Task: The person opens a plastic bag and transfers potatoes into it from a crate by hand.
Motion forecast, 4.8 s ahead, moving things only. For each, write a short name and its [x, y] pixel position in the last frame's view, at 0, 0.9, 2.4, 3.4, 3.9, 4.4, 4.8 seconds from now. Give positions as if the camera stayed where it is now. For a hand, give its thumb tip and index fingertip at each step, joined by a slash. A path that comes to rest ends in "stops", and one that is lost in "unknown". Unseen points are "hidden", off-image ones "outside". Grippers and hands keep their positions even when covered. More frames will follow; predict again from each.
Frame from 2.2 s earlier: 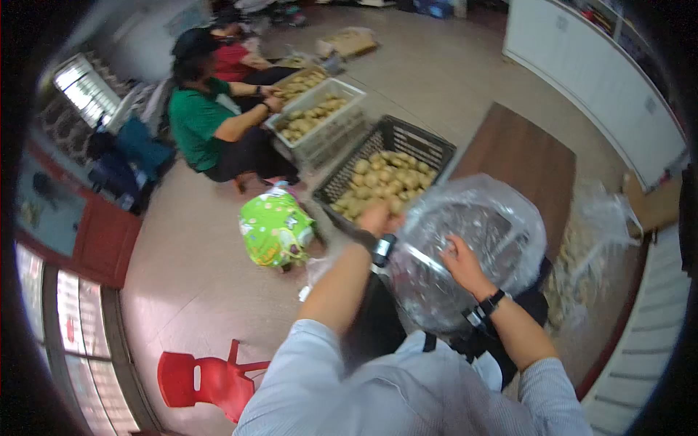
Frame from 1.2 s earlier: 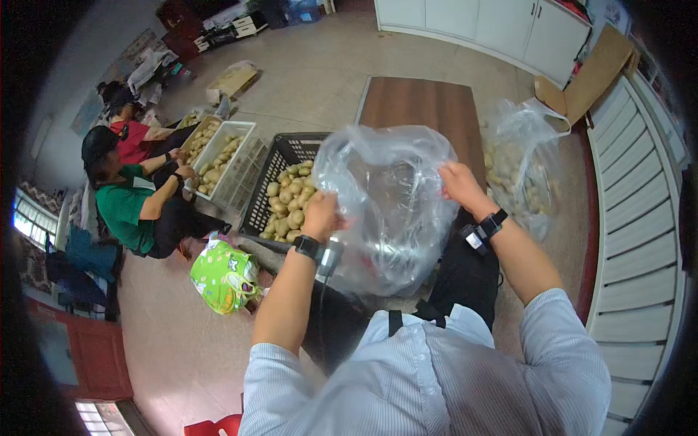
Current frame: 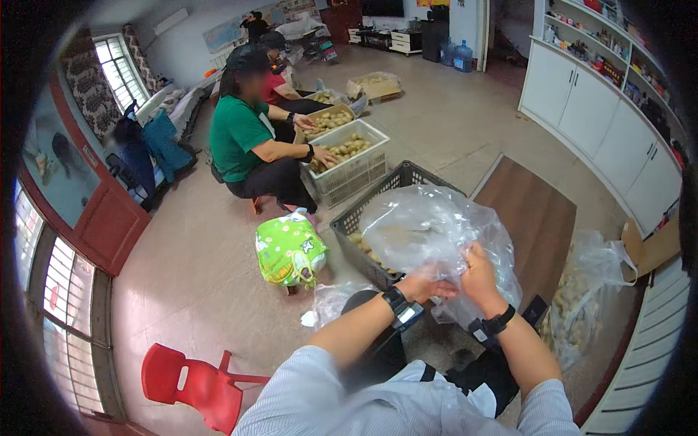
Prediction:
empty clear plastic bag: [436, 242] [325, 180] [304, 150] stops
left hand: [444, 263]/[457, 267] [342, 211]/[338, 198] [427, 291]/[433, 291] [412, 313]/[406, 315] [479, 239]/[472, 248] [444, 359]/[438, 345] [556, 380]/[542, 380]
right hand: [464, 261]/[458, 250] [516, 323]/[522, 306] [532, 332]/[532, 317] [589, 412]/[580, 418] [614, 373]/[604, 377] [619, 380]/[612, 380] unknown

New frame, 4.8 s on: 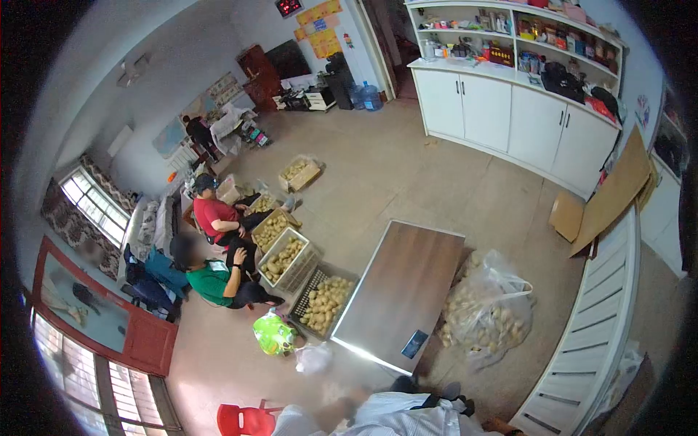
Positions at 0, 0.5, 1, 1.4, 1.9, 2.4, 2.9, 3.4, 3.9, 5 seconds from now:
translucent handled bag of potatoes: [489, 313] [489, 313] [489, 313] [489, 313] [485, 315] [484, 307] [487, 302] [484, 306] [483, 309] [511, 304]
left hand: [372, 393]/[371, 392] [392, 391]/[390, 389] [415, 357]/[415, 359] [432, 366]/[432, 369] [475, 314]/[474, 318] [498, 308]/[489, 299] [490, 305]/[485, 300] [479, 299]/[481, 300] [480, 304]/[481, 307] [517, 303]/[513, 307]
right hand: [481, 417]/[480, 414] [493, 418]/[494, 415] [523, 392]/[524, 394] [549, 330]/[551, 333] [526, 291]/[529, 283] [493, 309]/[490, 312] [489, 294]/[486, 295] [492, 296]/[496, 288] [490, 314]/[492, 315] [568, 290]/[566, 293]

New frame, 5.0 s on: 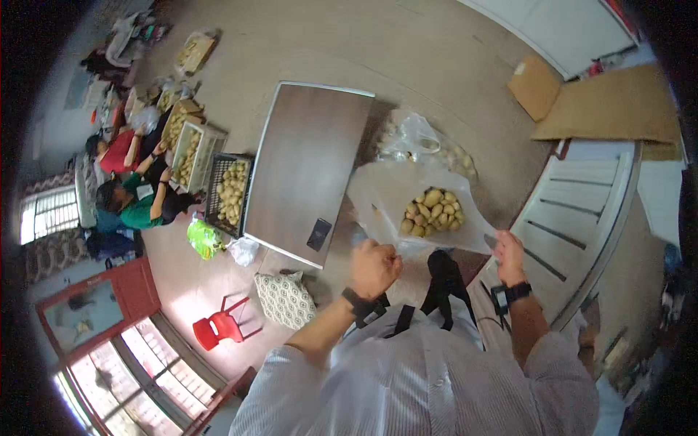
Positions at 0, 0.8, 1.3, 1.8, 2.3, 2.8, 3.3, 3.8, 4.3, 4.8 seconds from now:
translucent handled bag of potatoes: [423, 209] [370, 209] [263, 193] [248, 195] [270, 191] [280, 189] stops
left hand: [397, 256]/[389, 260] [177, 275]/[186, 284] [157, 305]/[165, 310] [179, 284]/[186, 287] [212, 278]/[218, 280] [232, 283]/[236, 285] [234, 275]/[229, 275] [279, 307]/[273, 308] [286, 332]/[289, 331] [289, 369]/[295, 368]
right hand: [503, 232]/[499, 233] [352, 66]/[331, 60] [156, 132]/[154, 131] [174, 159]/[173, 160] [214, 158]/[217, 158] [240, 170]/[243, 166] [257, 204]/[248, 190] [450, 321]/[456, 320] [410, 324]/[411, 321] [368, 306]/[370, 300]

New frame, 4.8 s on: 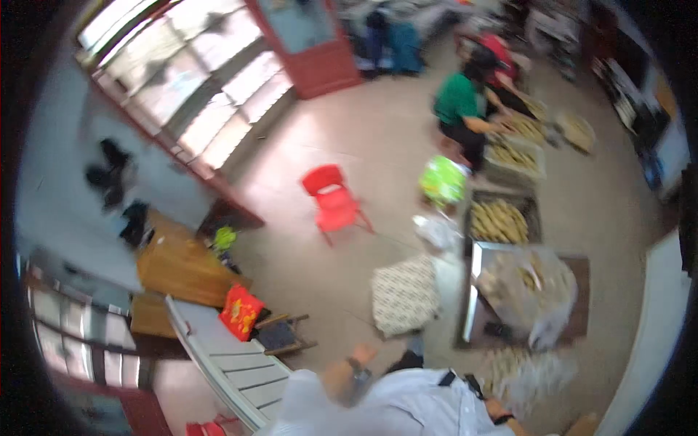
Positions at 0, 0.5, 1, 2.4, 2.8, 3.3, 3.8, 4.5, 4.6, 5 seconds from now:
left hand: [376, 349]/[371, 351] [365, 358]/[362, 352] [378, 321]/[376, 322] [433, 218]/[429, 220] [425, 205]/[423, 208] [423, 196]/[422, 199] [421, 203]/[419, 207] [421, 208]/[420, 210] [418, 214]/[418, 216] [426, 206]/[429, 211]
right hand: [481, 409]/[482, 407] [483, 348]/[485, 348] [498, 316]/[499, 316] [487, 254]/[487, 259] [476, 248]/[476, 255] [477, 252]/[476, 259] [487, 253]/[487, 259] [490, 272]/[487, 276] [486, 288]/[482, 289] [466, 287]/[462, 289]

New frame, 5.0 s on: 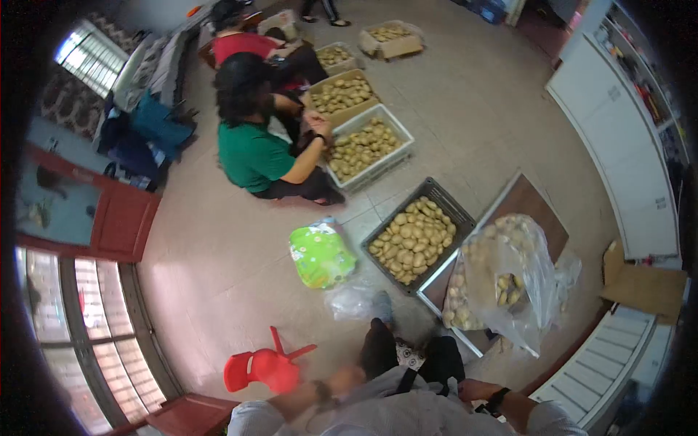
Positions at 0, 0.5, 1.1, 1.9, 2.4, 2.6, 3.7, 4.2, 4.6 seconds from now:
translucent handled bag of potatoes: [504, 281] [504, 281] [504, 281] [504, 281] [504, 281] [504, 281] [504, 281] [504, 281] [490, 282]
left hand: [361, 382]/[365, 375] [388, 337]/[394, 322] [395, 311]/[394, 311] [374, 334]/[373, 330] [378, 325]/[375, 324] [381, 318]/[378, 317] [421, 375]/[414, 374] [466, 332]/[467, 331] [474, 326]/[478, 321]
right hand: [463, 397]/[461, 396] [462, 360]/[473, 344] [473, 334]/[471, 330] [444, 371]/[443, 368] [443, 368]/[443, 365] [446, 365]/[446, 362] [510, 358]/[520, 351] [490, 340]/[492, 331] [421, 342]/[421, 338]

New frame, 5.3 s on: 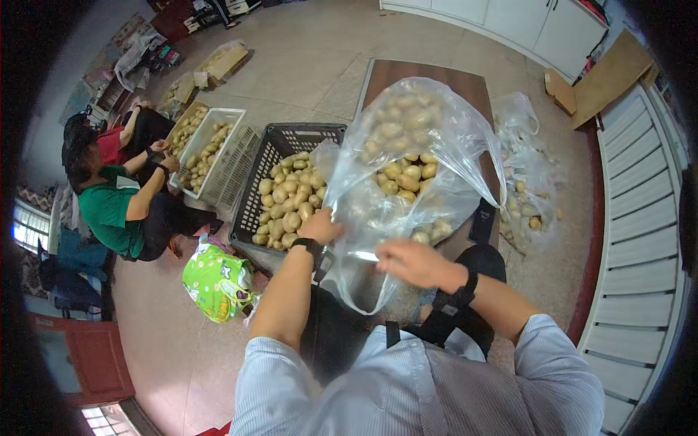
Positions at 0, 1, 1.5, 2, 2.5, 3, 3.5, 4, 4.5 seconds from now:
left hand: [339, 227]/[330, 215] [374, 230]/[374, 226] [374, 250]/[376, 245] [379, 252]/[382, 248] [377, 240]/[378, 236] [348, 215]/[351, 217] [324, 230]/[328, 231] [345, 225]/[350, 225] [341, 205]/[345, 207]
right hand: [383, 271]/[381, 255] [412, 113]/[417, 101] [409, 194]/[414, 187] [432, 282]/[438, 276] [412, 210]/[419, 199] [391, 208]/[405, 198] [410, 226]/[414, 207] [418, 213]/[422, 199] [399, 212]/[408, 195]

